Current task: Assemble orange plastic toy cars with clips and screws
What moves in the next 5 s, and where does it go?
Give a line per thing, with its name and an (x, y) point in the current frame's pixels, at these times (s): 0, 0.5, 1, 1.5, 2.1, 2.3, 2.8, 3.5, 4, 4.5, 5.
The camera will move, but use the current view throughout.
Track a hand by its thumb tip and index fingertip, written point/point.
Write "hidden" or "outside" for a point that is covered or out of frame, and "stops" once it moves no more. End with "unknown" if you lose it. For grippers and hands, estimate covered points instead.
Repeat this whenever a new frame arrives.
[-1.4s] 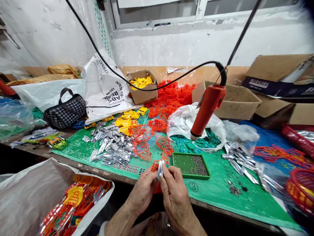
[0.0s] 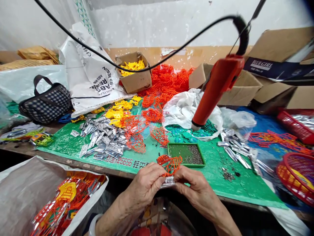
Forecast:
orange plastic toy car frame: (169, 165) (173, 170) (173, 175) (171, 173) (172, 170) (172, 169) (172, 170) (175, 170) (177, 172) (178, 173) (178, 176)
silver side clip: (168, 182) (170, 187) hidden hidden hidden hidden hidden (171, 185) (173, 186) (177, 188) hidden
left hand: (164, 177)/(170, 180) (165, 185)/(173, 189) (170, 194)/(175, 196) (168, 189)/(171, 196) (172, 185)/(171, 191) (171, 185)/(170, 191) (171, 186)/(171, 191) (162, 181)/(167, 179) (162, 182)/(168, 184) (167, 186)/(174, 190) (164, 189)/(175, 179)
right hand: (171, 182)/(176, 189) (176, 186)/(171, 190) (180, 192)/(174, 193) (178, 191)/(173, 191) (180, 187)/(175, 189) (179, 188)/(175, 189) (179, 187)/(176, 186) (181, 188)/(175, 181) (182, 190)/(179, 182) (184, 192)/(181, 184) (184, 195)/(181, 188)

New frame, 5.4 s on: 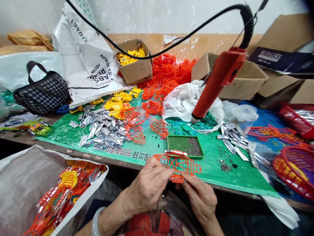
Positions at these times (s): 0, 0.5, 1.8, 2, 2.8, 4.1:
orange plastic toy car frame: (177, 165) (177, 165) (174, 168) (168, 166) (155, 159) (158, 159)
silver side clip: hidden hidden (174, 181) (170, 171) (156, 150) (160, 151)
red electric screwdriver: (218, 84) (218, 84) (218, 84) (218, 84) (201, 87) (193, 101)
left hand: (165, 177)/(177, 171) (165, 179)/(177, 177) (170, 185)/(175, 192) (170, 175)/(173, 186) (162, 150)/(164, 155) (165, 153)/(167, 154)
right hand: (183, 183)/(180, 175) (181, 183)/(177, 176) (176, 182)/(172, 187) (175, 173)/(172, 166) (184, 106)/(188, 91) (178, 114)/(182, 113)

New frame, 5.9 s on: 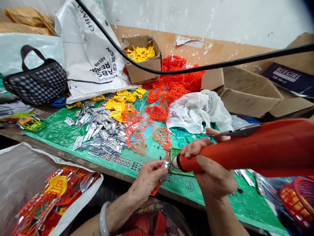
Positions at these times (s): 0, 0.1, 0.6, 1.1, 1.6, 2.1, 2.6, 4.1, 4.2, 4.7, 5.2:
orange plastic toy car frame: hidden (161, 176) (162, 176) (163, 176) (160, 171) (162, 169) (161, 168) (163, 169) stops
silver side clip: hidden (165, 166) (166, 166) (166, 165) (159, 158) (160, 158) (159, 156) (161, 156) stops
red electric screwdriver: (245, 151) (245, 151) (249, 149) (264, 148) (223, 129) (218, 129) (220, 128) (215, 126) (214, 126) (216, 125) (252, 139)
right hand: (194, 154)/(210, 132) (193, 155)/(210, 132) (192, 155)/(206, 134) (201, 151)/(214, 131) (194, 132)/(198, 135) (191, 132)/(195, 135) (192, 132)/(197, 132) (188, 132)/(193, 133) (188, 132)/(192, 133) (189, 131)/(193, 133) (203, 145)/(216, 126)

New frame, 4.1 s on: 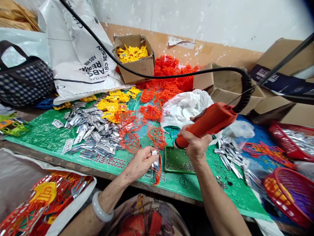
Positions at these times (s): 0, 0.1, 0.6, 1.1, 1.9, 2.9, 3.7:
orange plastic toy car frame: (158, 168) (158, 168) (159, 168) (159, 169) (157, 172) (160, 173) (155, 175)
silver side clip: (155, 155) (155, 155) (156, 155) (157, 155) (157, 155) (159, 157) (144, 171)
red electric screwdriver: (206, 124) (205, 124) (209, 122) hidden hidden hidden (228, 134)
left hand: (160, 155)/(158, 157) (160, 155)/(158, 157) (161, 155)/(160, 157) (163, 154)/(160, 157) (163, 155)/(159, 159) (164, 157)/(161, 159) (148, 168)/(152, 160)
right hand: (181, 130)/(185, 131) (181, 130)/(185, 131) (182, 130)/(185, 132) (194, 143)/(205, 124) (177, 154)/(185, 145) (169, 160)/(180, 140) (197, 131)/(202, 132)

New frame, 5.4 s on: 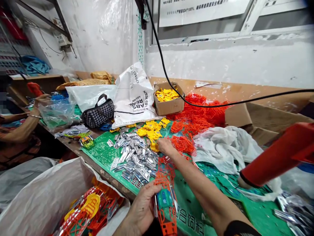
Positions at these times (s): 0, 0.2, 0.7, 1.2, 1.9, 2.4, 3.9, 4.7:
orange plastic toy car frame: (165, 202) (174, 207) (177, 214) (175, 202) (193, 217) (203, 207) (217, 212) outside
silver side clip: (156, 205) (165, 211) (165, 216) (166, 204) hidden hidden hidden (193, 234)
yellow plastic car hood: (155, 147) (155, 147) (164, 152) (177, 159) (197, 195) (212, 202) (236, 226) (212, 212)
left hand: (166, 186)/(168, 181) (176, 192)/(177, 187) (177, 194)/(178, 187) (177, 186)/(178, 180) (200, 195)/(200, 190) (204, 216)/(209, 195) (210, 235)/(244, 226) (208, 205)/(211, 215)
right hand: (156, 147)/(156, 143) (160, 147)/(161, 142) (153, 146)/(154, 142) (171, 145)/(170, 143) (201, 178)/(201, 164) (210, 208)/(207, 185) outside/(238, 208) (214, 215)/(207, 200)

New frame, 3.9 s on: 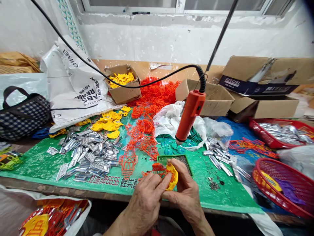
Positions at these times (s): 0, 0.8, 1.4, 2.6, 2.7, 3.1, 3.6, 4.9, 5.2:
orange plastic toy car frame: (159, 173) (155, 204) (152, 205) (152, 209) stops
silver side clip: hidden (144, 199) hidden (141, 207) (140, 208) (141, 209) (141, 207) (143, 211) (143, 210)
red electric screwdriver: (190, 117) (190, 117) (190, 117) (178, 126) (177, 128) (179, 130) (177, 130) (198, 140) (197, 141)
yellow plastic car hood: (172, 176) (161, 175) (160, 177) (152, 178) stops
left hand: (156, 192)/(174, 174) (156, 171)/(161, 177) (156, 179)/(157, 178) (155, 182)/(154, 188) (154, 182)/(151, 191) (154, 182)/(155, 186) (154, 179)/(154, 184) (158, 181)/(156, 185) (158, 181)/(157, 184)
right hand: (162, 193)/(172, 163) (160, 176)/(158, 168) (159, 182)/(160, 169) (161, 136)/(165, 133) (161, 138)/(165, 137) (163, 137)/(167, 137) (161, 139)/(165, 138) (163, 158)/(166, 148) (160, 159)/(161, 153)

